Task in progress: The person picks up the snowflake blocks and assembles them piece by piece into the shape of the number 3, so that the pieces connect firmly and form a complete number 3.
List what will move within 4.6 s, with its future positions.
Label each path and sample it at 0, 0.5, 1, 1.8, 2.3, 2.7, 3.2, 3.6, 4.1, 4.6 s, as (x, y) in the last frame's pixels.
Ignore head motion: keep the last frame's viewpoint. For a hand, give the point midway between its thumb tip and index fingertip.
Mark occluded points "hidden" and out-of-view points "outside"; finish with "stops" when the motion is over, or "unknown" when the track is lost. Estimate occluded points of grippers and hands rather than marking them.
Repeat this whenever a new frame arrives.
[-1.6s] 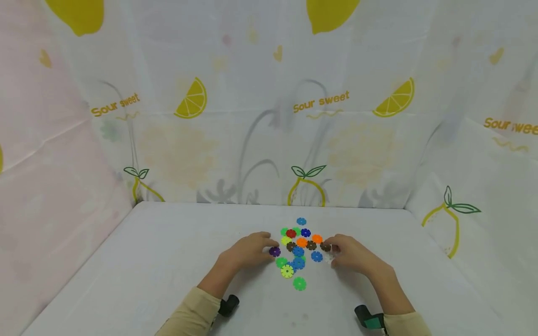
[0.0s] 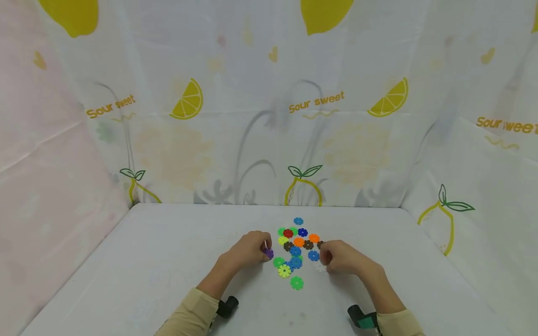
purple snowflake block: (269, 254) (269, 254) (269, 254) (271, 250) (275, 241) (275, 235) stops
white snowflake block: (322, 266) (316, 264) (312, 265) (298, 247) (290, 239) (285, 233) stops
left hand: (266, 257) (266, 256) (265, 257) (267, 249) (271, 240) (270, 234) stops
right hand: (323, 268) (313, 267) (311, 266) (296, 249) (287, 240) (282, 234) (283, 234) (281, 236) stops

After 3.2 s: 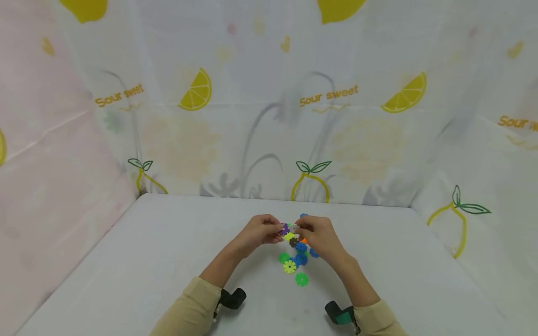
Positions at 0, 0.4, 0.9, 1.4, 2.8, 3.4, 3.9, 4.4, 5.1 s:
blue snowflake block: (314, 253) (314, 253) (314, 253) (314, 253) (314, 253) (314, 253) (314, 251) (314, 251) (310, 240)
right hand: (290, 230) (288, 232) (290, 235) (291, 236) (289, 232) (300, 240) (308, 250) (308, 254) (307, 243)

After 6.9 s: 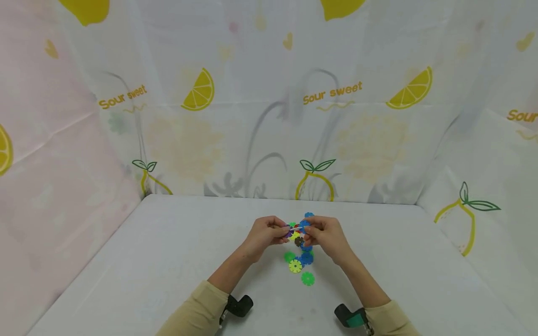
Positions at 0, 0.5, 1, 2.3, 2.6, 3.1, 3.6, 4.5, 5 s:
purple snowflake block: (289, 233) (288, 233) (287, 232) (279, 241) stops
white snowflake block: (296, 229) (294, 230) (294, 228) (287, 234) stops
blue snowflake block: (304, 226) (303, 228) (303, 226) (293, 229) stops
blue snowflake block: (307, 259) (307, 259) (307, 259) (307, 259) (307, 259) (306, 256) (308, 246) (305, 232) (302, 229)
right hand: (299, 226) (298, 227) (298, 226) (301, 246) (301, 255) (303, 258) (304, 250) (303, 237) (301, 235)

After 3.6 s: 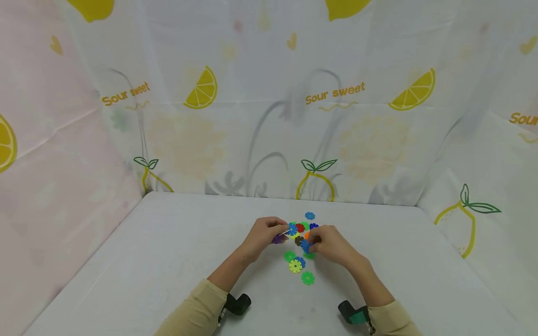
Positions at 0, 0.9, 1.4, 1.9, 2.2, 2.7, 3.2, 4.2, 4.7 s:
blue snowflake block: (308, 245) (306, 231) (303, 228) (301, 230) stops
right hand: (305, 249) (304, 236) (302, 234) (300, 237) (299, 236) (297, 234) (299, 242) stops

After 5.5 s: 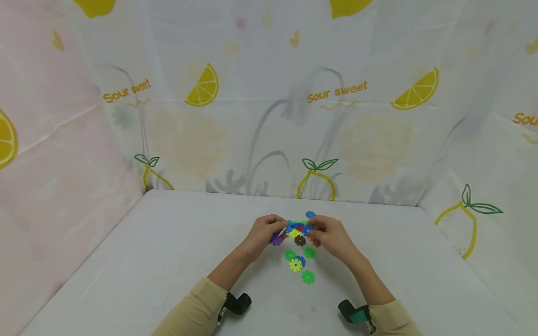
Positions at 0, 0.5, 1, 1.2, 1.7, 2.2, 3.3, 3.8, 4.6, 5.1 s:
purple snowflake block: (276, 240) (277, 240) (277, 240) (277, 241) (277, 243) (276, 244) (276, 244) (277, 241) (278, 251) (279, 260)
white snowflake block: (282, 231) (283, 232) (283, 233) (284, 233) (283, 235) (282, 236) (282, 237) (282, 233) (281, 242) (280, 251)
blue snowflake block: (289, 227) (289, 227) (290, 228) (290, 228) (290, 230) (290, 231) (290, 230) (290, 227) (288, 234) (283, 243)
blue snowflake block: (298, 226) (298, 226) (298, 227) (299, 227) (299, 229) (298, 230) (297, 230) (297, 227) (294, 230) (291, 235)

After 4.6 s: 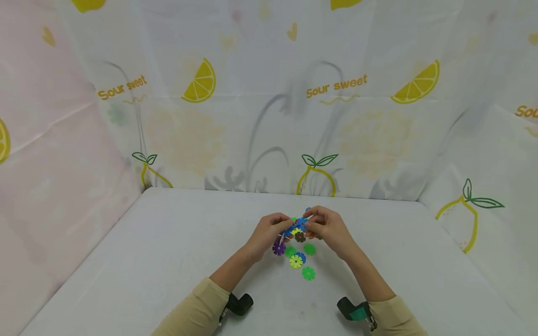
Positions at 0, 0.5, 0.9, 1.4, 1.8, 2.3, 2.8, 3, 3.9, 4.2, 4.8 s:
green snowflake block: (309, 249) (309, 249) (309, 249) (309, 249) (309, 251) (310, 252) (309, 255) (309, 253) (306, 235) (306, 229) (303, 225)
right hand: (300, 222) (295, 226) (299, 227) (303, 245) (304, 251) (306, 252) (304, 256) (304, 256) (303, 239) (301, 234) (300, 232)

